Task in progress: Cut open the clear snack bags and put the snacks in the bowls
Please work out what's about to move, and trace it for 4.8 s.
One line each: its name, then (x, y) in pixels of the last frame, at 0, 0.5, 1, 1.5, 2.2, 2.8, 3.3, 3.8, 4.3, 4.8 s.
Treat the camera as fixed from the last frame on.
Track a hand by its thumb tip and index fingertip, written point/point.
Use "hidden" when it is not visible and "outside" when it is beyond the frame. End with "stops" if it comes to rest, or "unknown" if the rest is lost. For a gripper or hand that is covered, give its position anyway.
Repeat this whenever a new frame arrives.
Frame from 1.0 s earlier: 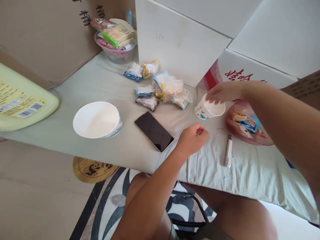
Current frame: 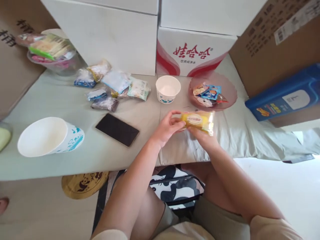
yellow snack packet: (197, 121) (166, 101) (172, 111) (178, 121) (167, 117) (173, 125) (177, 120) (178, 121) (180, 122) (181, 123)
clear plastic wrap of the yellow snack: (201, 121) (169, 102) (175, 113) (179, 119) (167, 117) (170, 123) (174, 118) (174, 120) (175, 120) (173, 128)
white utility knife: (193, 123) (193, 121) (189, 128) (188, 121) (196, 119) (205, 121) stops
left hand: (186, 121)/(181, 116) (164, 106)/(168, 105) (172, 114)/(170, 111) (181, 123)/(177, 126) (165, 116)/(158, 106) (159, 113)/(157, 112) (167, 117)/(160, 105) (159, 118)/(159, 107) (159, 114)/(160, 111) (164, 122)/(161, 114)
right hand: (188, 127)/(190, 117) (195, 128)/(194, 119) (193, 134)/(184, 129) (192, 129)/(183, 125) (195, 125)/(190, 122) (196, 126)/(192, 126) (192, 126)/(190, 123) (193, 127)/(190, 125) (195, 127)/(192, 126) (186, 131)/(182, 125)

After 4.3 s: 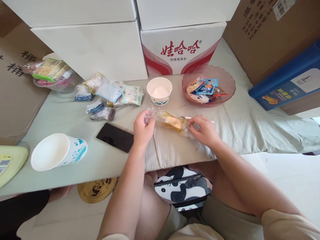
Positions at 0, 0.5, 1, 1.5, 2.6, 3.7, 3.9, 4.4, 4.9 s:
yellow snack packet: (174, 123) (175, 124) (178, 126) hidden (212, 80) stops
clear plastic wrap of the yellow snack: (170, 121) (169, 130) (163, 133) (161, 130) (175, 128) (171, 126) (172, 128) (172, 130) (174, 131)
left hand: (153, 118)/(153, 115) (156, 126)/(153, 118) (141, 123)/(132, 121) (132, 128)/(125, 121) (164, 127)/(155, 113) (148, 116)/(142, 109) (147, 116)/(141, 110) (147, 116)/(144, 113) (149, 117)/(146, 115)
right hand: (192, 126)/(188, 126) (182, 132)/(178, 126) (174, 136)/(172, 124) unknown

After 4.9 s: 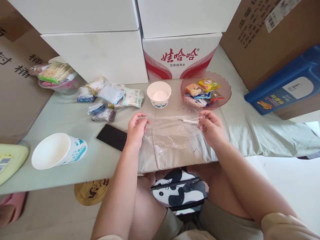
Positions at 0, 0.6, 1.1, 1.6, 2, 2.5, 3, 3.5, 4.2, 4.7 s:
clear plastic wrap of the yellow snack: (172, 133) (176, 135) (174, 145) (178, 147) (177, 135) stops
left hand: (149, 119)/(146, 117) (151, 121)/(150, 121) (156, 123)/(150, 129) (148, 111)/(160, 115) (166, 127)/(168, 117) (164, 122)/(162, 121) (164, 121)/(161, 120) (164, 122)/(161, 121) (163, 122)/(160, 122) (155, 118)/(160, 125)
right hand: (199, 119)/(199, 114) (202, 117)/(200, 118) (202, 118)/(192, 121) (178, 140)/(177, 140) (184, 124)/(182, 123) (184, 125)/(180, 122) (186, 126)/(181, 122) (184, 127)/(181, 125) (184, 128)/(183, 128) (188, 126)/(184, 130)

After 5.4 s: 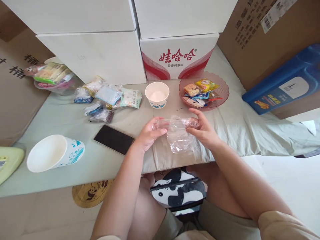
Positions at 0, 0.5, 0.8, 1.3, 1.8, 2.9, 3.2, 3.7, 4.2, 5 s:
clear plastic wrap of the yellow snack: (180, 135) (177, 134) (173, 137) (178, 124) (166, 109) hidden hidden hidden hidden hidden
pale green snack packet: (130, 98) (130, 98) (130, 98) (130, 98) (130, 98) (133, 103) (131, 104) (164, 121) (168, 121) (168, 121)
clear plastic wrap of the green snack: (130, 98) (130, 98) (130, 98) (130, 98) (130, 98) (133, 103) (131, 104) (164, 121) (167, 124) (170, 122)
left hand: (167, 130)/(163, 120) (172, 131)/(168, 123) (164, 129)/(164, 126) (172, 131)/(169, 125) (156, 120)/(156, 121) (152, 127)/(149, 134) (162, 137)/(154, 144) (164, 129)/(162, 119) (163, 118)/(166, 115) (165, 123)/(165, 116)
right hand: (185, 129)/(186, 111) (180, 129)/(182, 131) (191, 125)/(189, 129) (183, 127)/(189, 126) (167, 107)/(174, 106) (136, 115)/(132, 110) (138, 111)/(135, 106) (168, 135)/(169, 133) (195, 125)/(192, 125) (191, 126)/(194, 125)

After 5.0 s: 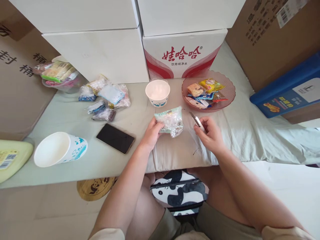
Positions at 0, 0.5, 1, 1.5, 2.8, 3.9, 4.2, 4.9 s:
white utility knife: (198, 122) (189, 124) (188, 129) (203, 120) (191, 122) stops
pale green snack packet: (169, 121) (176, 129) (177, 144) (175, 117) (172, 128) (173, 129) (173, 129) (180, 131)
clear plastic wrap of the green snack: (171, 123) (175, 128) (177, 144) (177, 119) (172, 128) (173, 128) (166, 126) (164, 130)
left hand: (166, 124)/(166, 117) (180, 139)/(176, 119) (178, 135)/(178, 124) (175, 123)/(165, 111) (164, 124)/(164, 126) (165, 128)/(166, 124) (159, 124)/(158, 124) (152, 127)/(153, 118)
right hand: (193, 128)/(195, 127) (187, 132)/(189, 131) (183, 138)/(186, 132) (192, 125)/(193, 129) (187, 131)/(183, 129) (184, 135)/(182, 129) (186, 134)/(185, 133) (194, 128)/(190, 122)

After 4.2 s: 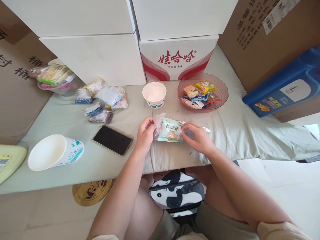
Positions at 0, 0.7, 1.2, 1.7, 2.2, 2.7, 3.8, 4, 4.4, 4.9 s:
pale green snack packet: (170, 130) (177, 131) (177, 133) (177, 130) (176, 130) (177, 133) (173, 134) (173, 134) (175, 133) (183, 130)
clear plastic wrap of the green snack: (163, 127) (162, 131) (164, 132) (162, 129) (162, 128) (161, 131) (163, 132) (165, 135) (168, 137) (175, 141)
left hand: (156, 125)/(155, 125) (150, 128)/(150, 119) (159, 131)/(159, 129) (155, 124)/(157, 124) (153, 128)/(154, 132) (152, 130)/(152, 135) (165, 141)/(169, 128) (167, 141)/(170, 128) (168, 139)/(171, 126) (176, 141)/(179, 126)
right hand: (183, 134)/(182, 133) (190, 128)/(187, 123) (189, 129)/(187, 129) (187, 131)/(186, 130) (189, 132)/(189, 134) (189, 130)/(190, 137) (183, 135)/(178, 131) (179, 137)/(177, 130) (177, 138)/(177, 128) (178, 137)/(179, 120)

